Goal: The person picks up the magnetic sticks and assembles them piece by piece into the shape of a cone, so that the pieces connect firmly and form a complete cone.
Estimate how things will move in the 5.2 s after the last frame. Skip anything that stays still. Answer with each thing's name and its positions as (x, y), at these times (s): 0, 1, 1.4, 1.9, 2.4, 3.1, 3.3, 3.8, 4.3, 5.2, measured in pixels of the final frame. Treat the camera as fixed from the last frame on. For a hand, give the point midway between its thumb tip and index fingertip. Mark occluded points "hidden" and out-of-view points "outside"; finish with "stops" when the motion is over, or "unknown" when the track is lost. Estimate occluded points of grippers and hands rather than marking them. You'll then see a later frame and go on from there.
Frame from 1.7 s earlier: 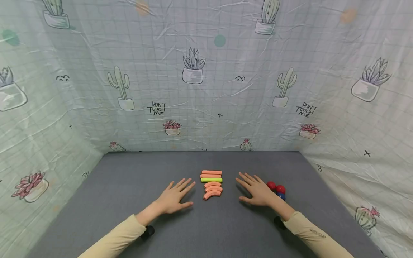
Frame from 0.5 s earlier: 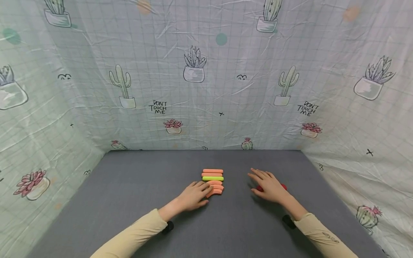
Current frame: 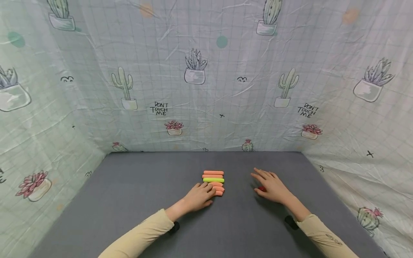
curved peach magnetic stick: (217, 193) (217, 197) (216, 199) hidden hidden (213, 200) (213, 198) (214, 199) (216, 198) hidden
red magnetic ball: (262, 188) (261, 192) (261, 191) (262, 191) (261, 191) (259, 191) (256, 192) (246, 193) (234, 195) (226, 198)
right hand: (252, 183) (258, 183) (259, 186) (258, 190) (259, 193) (257, 193) (253, 193) (243, 195) (230, 198) (223, 200)

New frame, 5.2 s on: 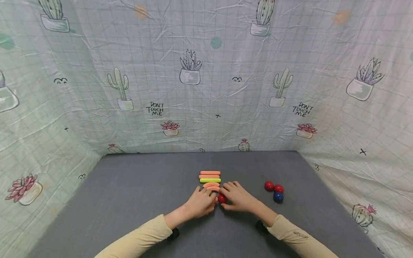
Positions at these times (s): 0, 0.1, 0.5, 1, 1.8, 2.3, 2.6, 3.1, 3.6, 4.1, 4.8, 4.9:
curved peach magnetic stick: (212, 188) (212, 188) (212, 188) (212, 188) (212, 188) (212, 188) (212, 189) (217, 191) (221, 193) (219, 193) stops
red magnetic ball: (222, 198) (221, 198) (219, 201) (218, 201) (214, 202) (214, 203) (212, 202) stops
right hand: (219, 200) (218, 200) (216, 203) (216, 204) (219, 195) (216, 190) (215, 190) (221, 192) (224, 195) (222, 193) (220, 196) (219, 195)

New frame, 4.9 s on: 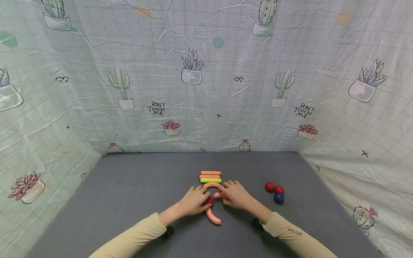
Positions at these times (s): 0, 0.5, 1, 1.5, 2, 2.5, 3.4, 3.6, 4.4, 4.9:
red magnetic ball: (269, 187) (269, 187) (269, 187) (269, 187) (269, 187) (269, 187) (269, 187) (268, 186) (267, 185) (258, 187)
right hand: (219, 195) (218, 196) (218, 194) (222, 193) (236, 188) (253, 184) (266, 187) (266, 187) (264, 187) (256, 189)

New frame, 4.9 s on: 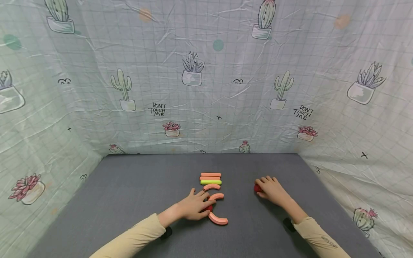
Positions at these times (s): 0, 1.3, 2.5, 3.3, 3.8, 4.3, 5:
curved peach magnetic stick: (216, 196) (214, 194) (212, 197) (207, 199) (205, 199) (205, 198) hidden
red magnetic ball: (210, 208) (208, 207) (208, 211) (208, 215) stops
red magnetic ball: (257, 188) (229, 193) (223, 195) (215, 194) (212, 193) stops
left hand: (213, 207) (211, 206) (210, 212) (208, 216) stops
right hand: (255, 190) (226, 196) (222, 196) (218, 191) (213, 187) (212, 187) (219, 190)

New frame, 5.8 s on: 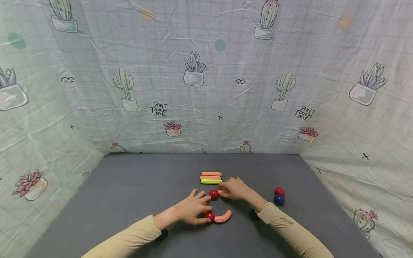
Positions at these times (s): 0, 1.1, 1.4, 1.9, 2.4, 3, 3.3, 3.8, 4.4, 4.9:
left hand: (210, 218) (218, 219) (215, 218) stops
right hand: (219, 194) (218, 192) (224, 190) (252, 185) (276, 188) (280, 189) (279, 191) (281, 192) (282, 191) (277, 187)

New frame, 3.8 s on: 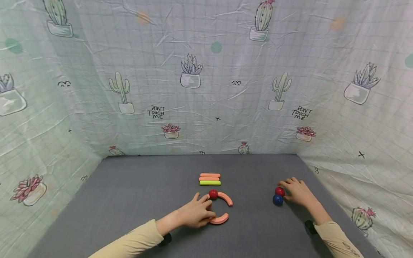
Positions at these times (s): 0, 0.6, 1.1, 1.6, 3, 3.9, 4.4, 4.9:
curved peach magnetic stick: (220, 220) (220, 219) (220, 219) (216, 220) (208, 220) stops
red magnetic ball: (279, 191) (282, 190) (277, 186) (264, 187) (233, 202) (222, 209) (219, 213) (220, 215)
left hand: (211, 221) (211, 221) (214, 222) (210, 220) (201, 217) (207, 221) stops
right hand: (280, 192) (281, 191) (275, 187) (261, 189) (231, 205) (220, 212) (217, 216) (218, 219)

